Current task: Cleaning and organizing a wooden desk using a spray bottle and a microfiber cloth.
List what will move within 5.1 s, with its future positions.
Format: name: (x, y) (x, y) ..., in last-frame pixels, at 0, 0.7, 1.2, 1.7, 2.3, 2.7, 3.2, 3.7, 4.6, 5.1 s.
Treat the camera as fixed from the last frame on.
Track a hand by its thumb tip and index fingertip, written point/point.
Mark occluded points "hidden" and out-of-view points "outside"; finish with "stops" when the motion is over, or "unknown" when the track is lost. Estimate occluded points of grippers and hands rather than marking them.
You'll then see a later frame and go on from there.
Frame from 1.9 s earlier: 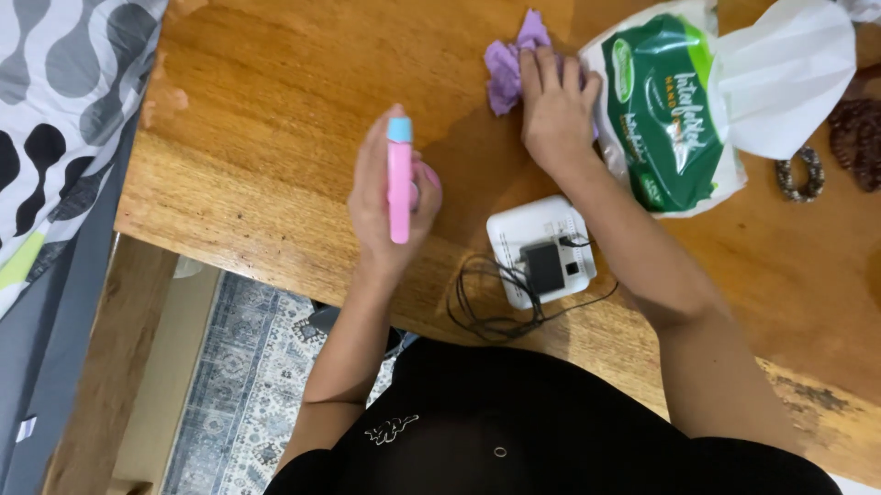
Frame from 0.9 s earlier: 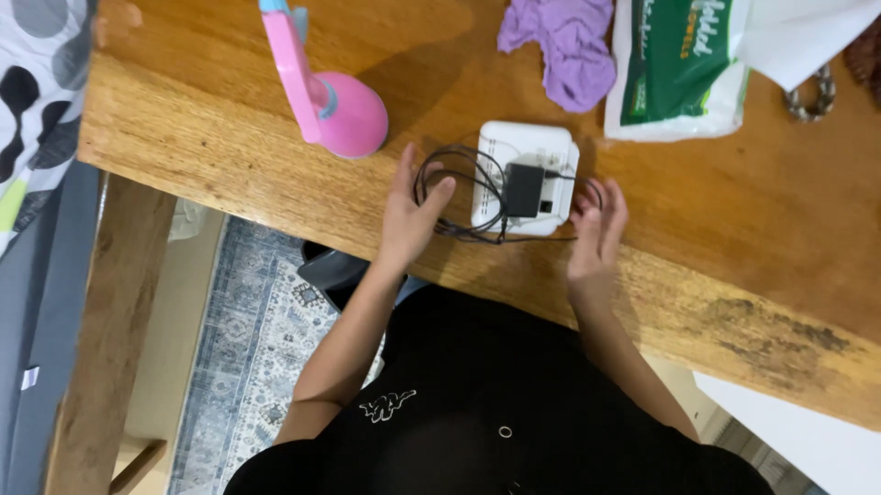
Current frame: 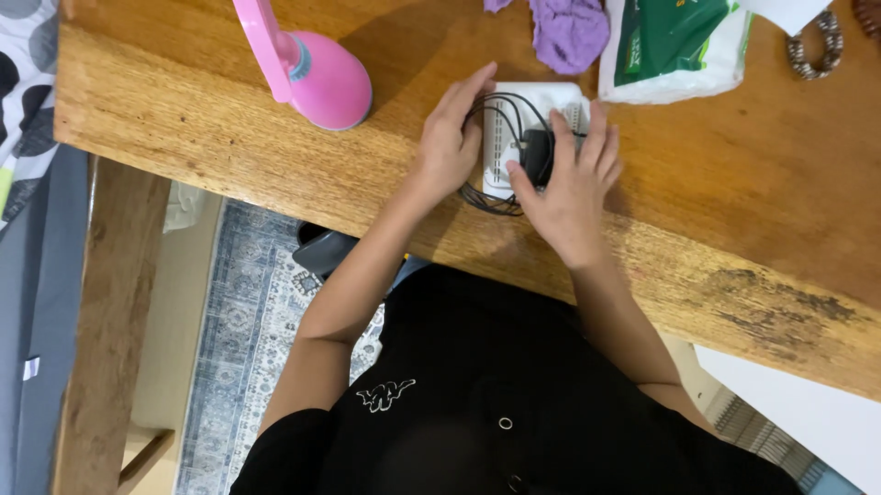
white router with black adapter and cable: (531, 140) (510, 134) (430, 3) outside outside outside outside outside outside outside
left hand: (466, 132)/(491, 69) (472, 157)/(446, 118) (445, 66)/(428, 59) outside outside (542, 134)/(556, 7) outside outside outside outside
right hand: (506, 167)/(554, 113) (505, 163)/(528, 104) (457, 52)/outside outside outside outside outside outside outside outside

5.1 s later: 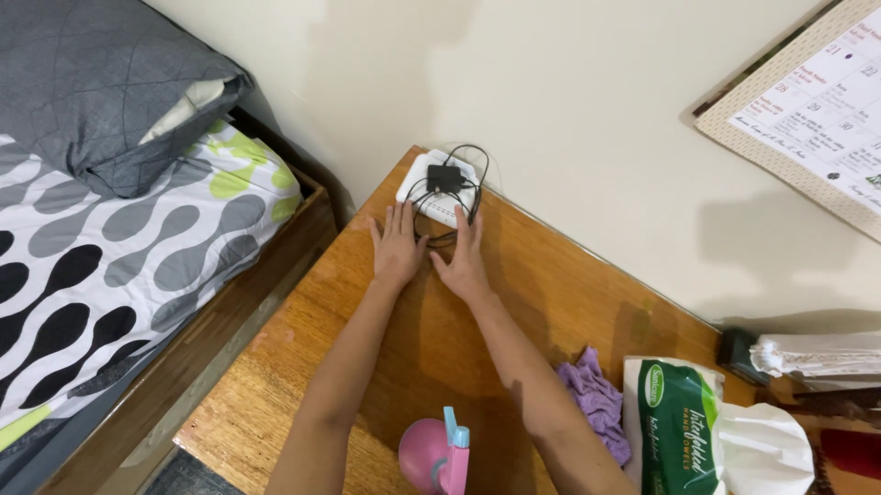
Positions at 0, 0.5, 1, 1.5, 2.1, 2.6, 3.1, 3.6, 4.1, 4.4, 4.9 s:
white router with black adapter and cable: (439, 188) (361, 183) stops
green and white pack of paper towels: (677, 429) (677, 429) (677, 429) (677, 429) (656, 428) (633, 371) (500, 261) (474, 234) (453, 218) (460, 205) (458, 206)
left hand: (427, 241)/(407, 203) (438, 292)/(432, 253) outside/(481, 453) outside outside/(621, 454) (618, 459)/(613, 402) (506, 322)/(485, 286) (472, 284)/(438, 260) (466, 253)/(429, 235) (478, 245)/(446, 223) (494, 322)/(489, 296)
right hand: (430, 254)/(458, 203) (443, 278)/(463, 245) (501, 437)/(516, 409) outside (605, 456)/(681, 463) (610, 412)/(660, 419) (520, 312)/(553, 293) (493, 280)/(532, 268) (483, 258)/(506, 251) (480, 254)/(501, 239) (493, 328)/(494, 311)

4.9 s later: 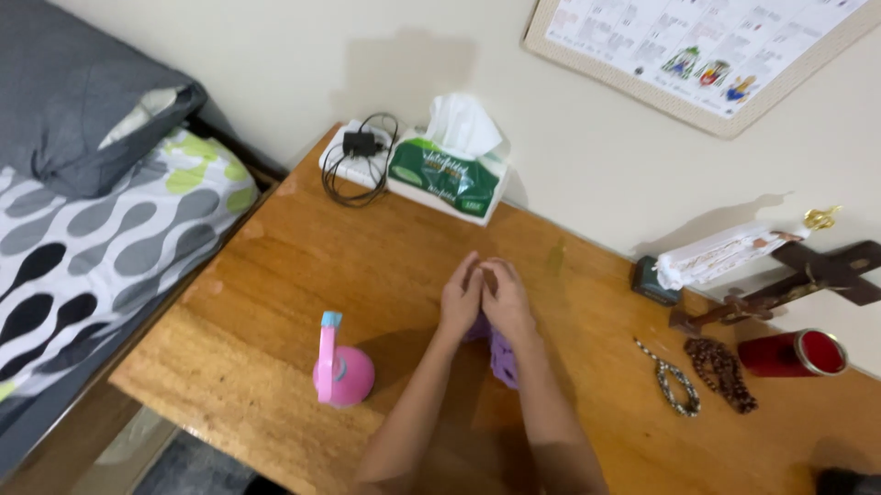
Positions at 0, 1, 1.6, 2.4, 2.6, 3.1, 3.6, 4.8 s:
pink spray bottle: (340, 373) (340, 373) (315, 325) (345, 391) (355, 387) (404, 383) (437, 358) (454, 336)
purple microfiber cloth: (498, 349) (445, 324) (421, 320) (437, 287) (438, 300) (503, 290) (532, 264) (536, 246)
left hand: (481, 276)/(475, 253) (351, 377)/(274, 375) (332, 317)/(295, 287) (359, 353)/(367, 331) (372, 351)/(380, 331) (430, 341)/(434, 324) (466, 315)/(472, 292) (481, 292)/(496, 252)
right hand: (480, 282)/(481, 265) (438, 339)/(445, 310) (410, 343)/(415, 308) (431, 305)/(440, 278) (443, 321)/(439, 295) (501, 310)/(497, 288) (528, 286)/(520, 261) (522, 258)/(520, 231)

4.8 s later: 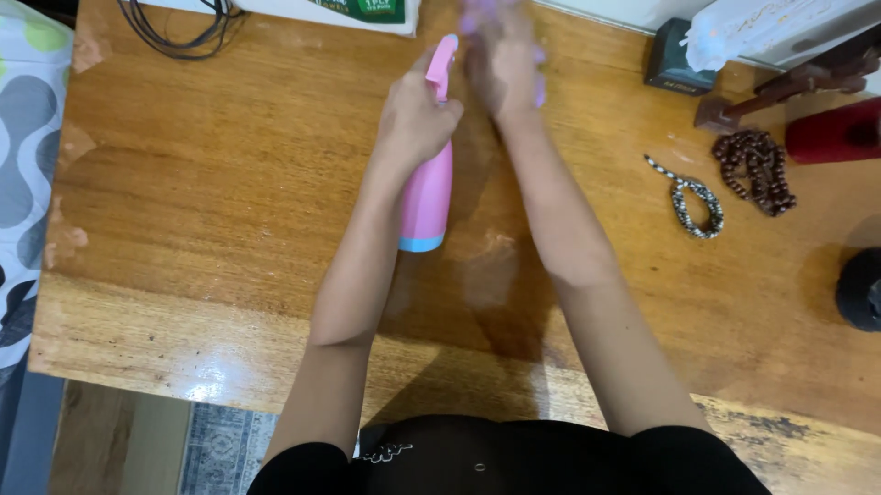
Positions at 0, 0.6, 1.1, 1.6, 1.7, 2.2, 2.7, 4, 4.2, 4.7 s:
pink spray bottle: (429, 172) (427, 186) (446, 201) (461, 209) (451, 217) (421, 250) (438, 251) (402, 266) (383, 271) (368, 282)
purple microfiber cloth: (493, 28) (469, 69) (511, 84) (481, 70) (533, 39) (540, 52) (568, 79) (435, 133) (449, 115) (398, 152)
left hand: (444, 107)/(447, 47) (447, 121)/(456, 67) (467, 146)/(472, 75) (484, 156)/(492, 85) (475, 162)/(480, 93) (445, 203)/(454, 152) (470, 205)/(486, 150) (412, 211)/(408, 162) (384, 217)/(386, 178) (369, 231)/(364, 180)
right hand: (479, 50)/(468, 10) (474, 100)/(454, 74) (514, 109)/(502, 81) (483, 98)/(467, 70) (531, 73)/(517, 47) (539, 95)/(521, 62) (553, 112)/(556, 79) (442, 170)/(419, 141) (471, 145)/(448, 118) (416, 182)/(397, 154)

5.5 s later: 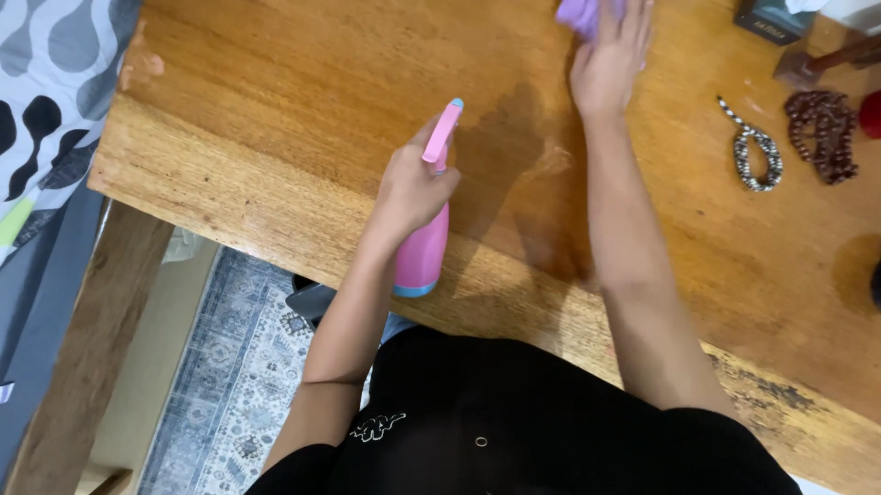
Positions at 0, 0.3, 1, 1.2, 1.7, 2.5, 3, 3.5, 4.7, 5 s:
pink spray bottle: (425, 231) (419, 236) (400, 246) (394, 254) (383, 262) (357, 249) (335, 270) (331, 284) (308, 285) (310, 282)
purple microfiber cloth: (588, 15) (458, 83) (441, 117) (526, 27) (501, 19) (346, 104) (358, 92) (359, 85) (288, 153) (303, 120)
left hand: (443, 175)/(448, 117) (438, 180)/(446, 120) (409, 190)/(404, 130) (401, 201)/(396, 139) (388, 215)/(376, 159) (362, 200)/(336, 143) (340, 237)/(313, 177) (338, 251)/(312, 197) (310, 257)/(273, 206) (310, 254)/(276, 207)
right hand: (591, 54)/outside (459, 118)/(449, 89) (460, 136)/(442, 116) (531, 77)/(524, 27) (508, 57)/(499, 10) (365, 125)/(340, 100) (374, 91)/(346, 81) (373, 112)/(352, 89) (314, 163)/(282, 149) (335, 124)/(298, 116)

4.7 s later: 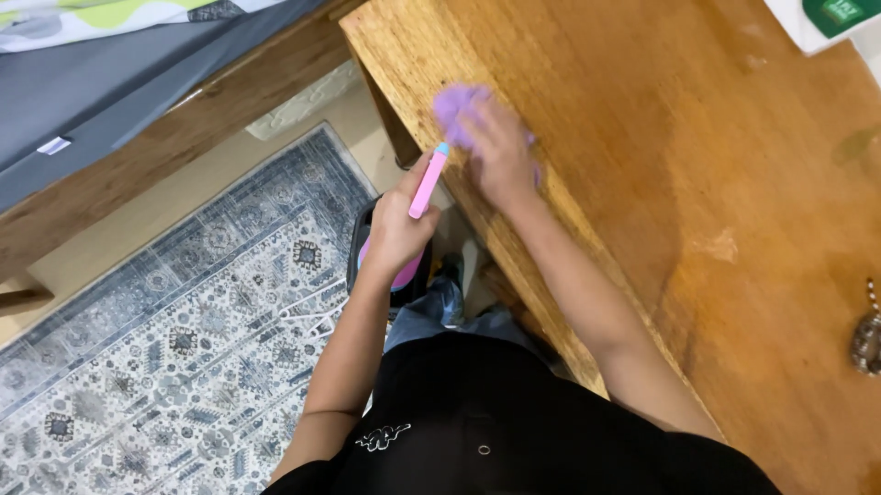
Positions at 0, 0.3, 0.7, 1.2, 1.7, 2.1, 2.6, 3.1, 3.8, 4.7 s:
pink spray bottle: (406, 237) (409, 235) (407, 235) (410, 236) (414, 235) (412, 236) (422, 249) (419, 270) (394, 279) (422, 304)
purple microfiber cloth: (467, 115) (496, 98) (484, 100) (473, 82) (461, 43) (426, 57) (476, 134) (493, 176) (545, 226) (624, 249)
left hand: (424, 214)/(430, 152) (426, 212)/(430, 154) (423, 210)/(427, 152) (417, 208)/(416, 152) (418, 206)/(411, 146) (416, 203)/(407, 141) (443, 213)/(438, 160) (443, 244)/(458, 193) (428, 257)/(453, 214) (460, 298)/(502, 263)
right hand: (479, 139)/(465, 109) (516, 120)/(496, 92) (512, 111)/(487, 89) (488, 91)/(472, 79) (474, 60)/(458, 32) (438, 56)/(428, 51) (499, 143)/(478, 129) (513, 206)/(497, 176) (549, 241)/(545, 217) (612, 281)/(630, 246)

